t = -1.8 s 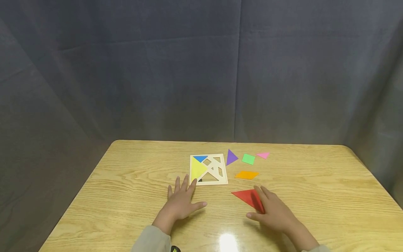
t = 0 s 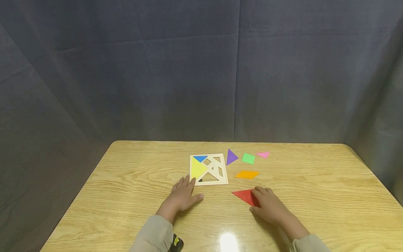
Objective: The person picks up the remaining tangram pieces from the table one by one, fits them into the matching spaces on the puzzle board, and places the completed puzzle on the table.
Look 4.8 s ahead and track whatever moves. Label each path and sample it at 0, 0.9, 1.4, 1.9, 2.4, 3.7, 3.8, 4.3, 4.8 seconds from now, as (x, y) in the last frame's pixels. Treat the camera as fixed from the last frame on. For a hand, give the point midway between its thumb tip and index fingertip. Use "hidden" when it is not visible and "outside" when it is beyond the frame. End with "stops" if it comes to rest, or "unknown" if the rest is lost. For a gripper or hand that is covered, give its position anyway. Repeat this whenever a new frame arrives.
large red triangle: (249, 197) (249, 196) (249, 196) (249, 196) (248, 195) (246, 190) (246, 190) (246, 185) (241, 183)
right hand: (248, 194) (250, 193) (249, 192) (249, 193) (249, 190) (249, 182) (249, 182) (248, 178) (243, 176)

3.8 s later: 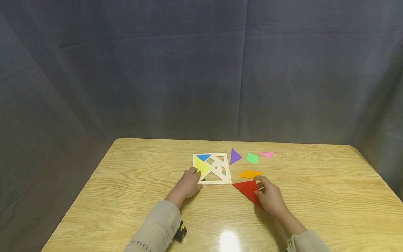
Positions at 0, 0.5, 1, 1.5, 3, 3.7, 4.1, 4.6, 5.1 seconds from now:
large red triangle: (250, 190) (249, 186) (244, 184) (240, 183) (228, 178) (224, 177) (223, 177) (219, 178) (217, 178)
right hand: (252, 182) (252, 178) (247, 176) (244, 176) (232, 171) (228, 170) (226, 170) (224, 170) (221, 170)

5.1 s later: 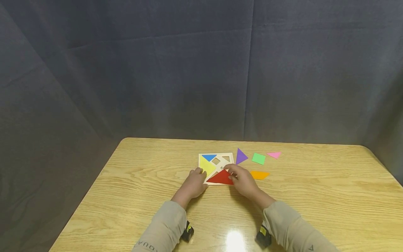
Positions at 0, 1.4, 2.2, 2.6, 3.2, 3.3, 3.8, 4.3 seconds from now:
right hand: (227, 170) (222, 168) (220, 167) (219, 167) (217, 168) stops

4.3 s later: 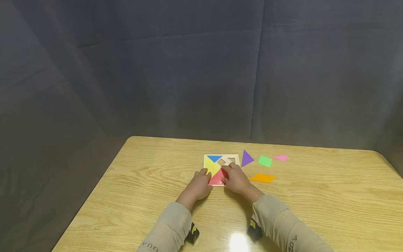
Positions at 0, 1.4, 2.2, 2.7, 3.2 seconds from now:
right hand: (221, 171) (221, 172) (223, 174) (226, 177) (233, 173)

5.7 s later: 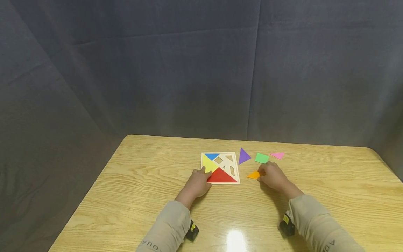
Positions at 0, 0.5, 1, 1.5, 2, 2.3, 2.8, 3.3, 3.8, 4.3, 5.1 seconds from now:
orange parallelogram: (258, 175) (257, 176) (259, 179) (261, 182) (257, 181) (253, 181) (249, 178) (247, 175) (245, 173) (241, 171) (239, 169)
right hand: (256, 173) (254, 173) (255, 175) (257, 175) (254, 174) (252, 173) (249, 170) (247, 167) (247, 166) (245, 164) (242, 163)

